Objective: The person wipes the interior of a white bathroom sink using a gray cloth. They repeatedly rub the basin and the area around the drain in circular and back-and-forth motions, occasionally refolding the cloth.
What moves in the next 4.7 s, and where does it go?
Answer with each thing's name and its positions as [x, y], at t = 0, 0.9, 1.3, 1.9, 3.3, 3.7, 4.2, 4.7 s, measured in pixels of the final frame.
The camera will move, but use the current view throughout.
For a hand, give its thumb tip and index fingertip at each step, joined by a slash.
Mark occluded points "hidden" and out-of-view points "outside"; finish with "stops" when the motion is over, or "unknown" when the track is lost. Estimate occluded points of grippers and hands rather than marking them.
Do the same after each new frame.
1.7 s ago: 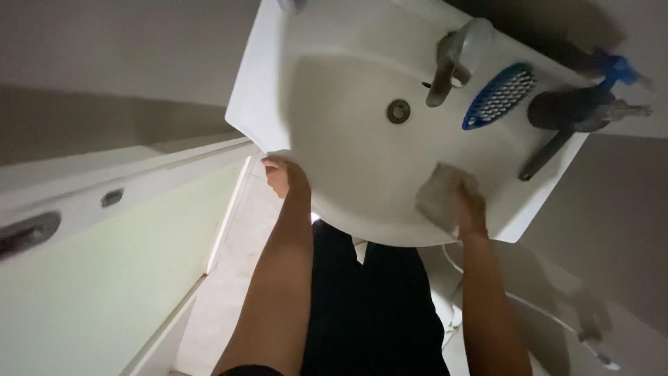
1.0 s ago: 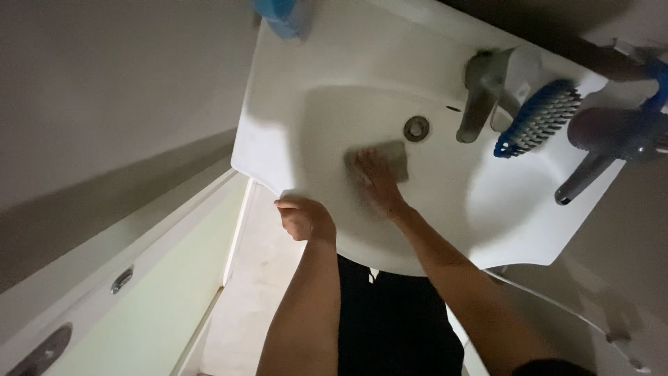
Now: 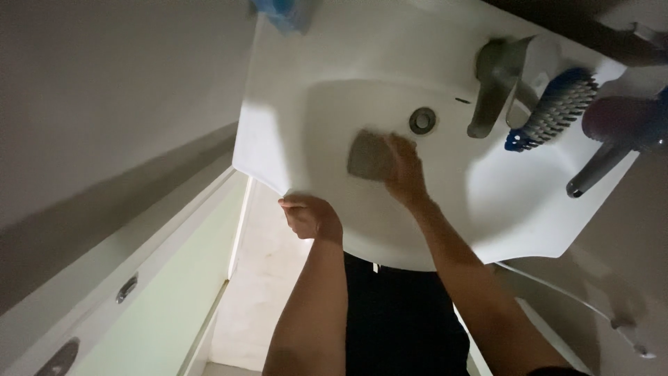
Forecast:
gray cleaning cloth: [375, 157] [465, 154] [388, 189] [441, 124] [377, 199] [457, 159] [343, 143] [458, 184]
right hand: [374, 162]/[378, 138] [460, 150]/[458, 160] [374, 193]/[369, 173] [430, 132]/[423, 141] [373, 204]/[362, 197] [452, 152]/[451, 157] [343, 152]/[336, 135] [432, 190]/[424, 181]

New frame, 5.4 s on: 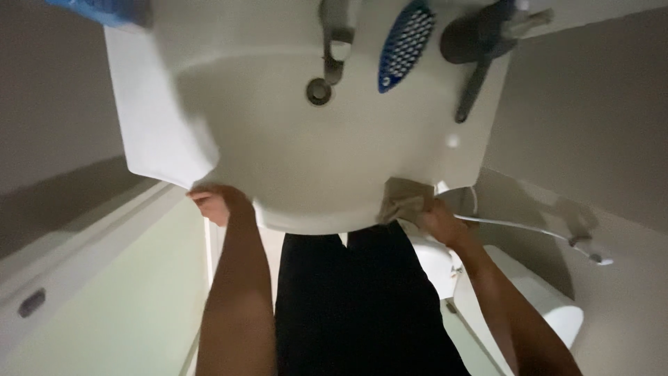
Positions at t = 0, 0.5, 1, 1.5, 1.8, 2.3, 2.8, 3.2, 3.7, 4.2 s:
gray cleaning cloth: [406, 203] [445, 199] [512, 199] [482, 185] [478, 187] [479, 194] [535, 251] [509, 233] [478, 217] [454, 211]
left hand: [192, 192]/[207, 190] [417, 217]/[399, 171] [522, 231]/[526, 205] [491, 215]/[460, 177] [498, 220]/[475, 190] [505, 237]/[494, 205] [504, 240]/[516, 216] [488, 214]/[446, 182] [476, 214]/[467, 201] [451, 224]/[436, 195]
right hand: [405, 209]/[404, 195] [455, 230]/[451, 204] [492, 228]/[517, 162] [492, 214]/[498, 195] [491, 214]/[493, 203] [511, 189]/[480, 171] [543, 246]/[536, 243] [527, 240]/[521, 233] [499, 174]/[498, 174] [481, 163]/[429, 172]

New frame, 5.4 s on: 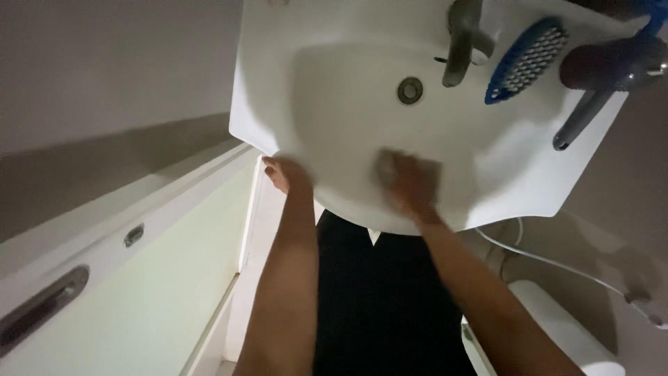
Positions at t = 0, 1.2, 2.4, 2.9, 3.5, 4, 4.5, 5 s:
gray cleaning cloth: [408, 178] [396, 108] [317, 111] [426, 179] [446, 11] outside [300, 45] [338, 137]
left hand: [268, 156]/[275, 161] [266, 154]/[281, 156] [264, 155]/[278, 159] [272, 158]/[286, 164] [270, 160]/[284, 161] [270, 162]/[287, 165] [276, 157]/[288, 156] [275, 156]/[289, 155]
right hand: [393, 180]/[388, 150] [378, 116]/[380, 87] [308, 113]/[314, 118] [408, 171]/[410, 159] [425, 17]/[445, 1] [389, 16]/outside [297, 83]/[289, 63] [334, 144]/[347, 158]

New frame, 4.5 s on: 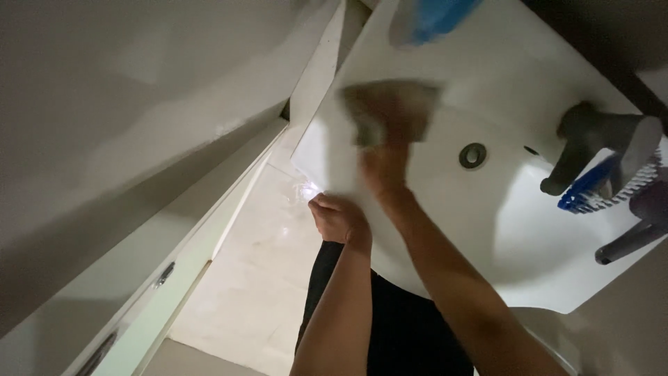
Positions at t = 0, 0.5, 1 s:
gray cleaning cloth: [389, 109] [392, 204] [414, 183]
right hand: [371, 143]/[371, 123] [388, 212]/[393, 225] [406, 182]/[404, 176]

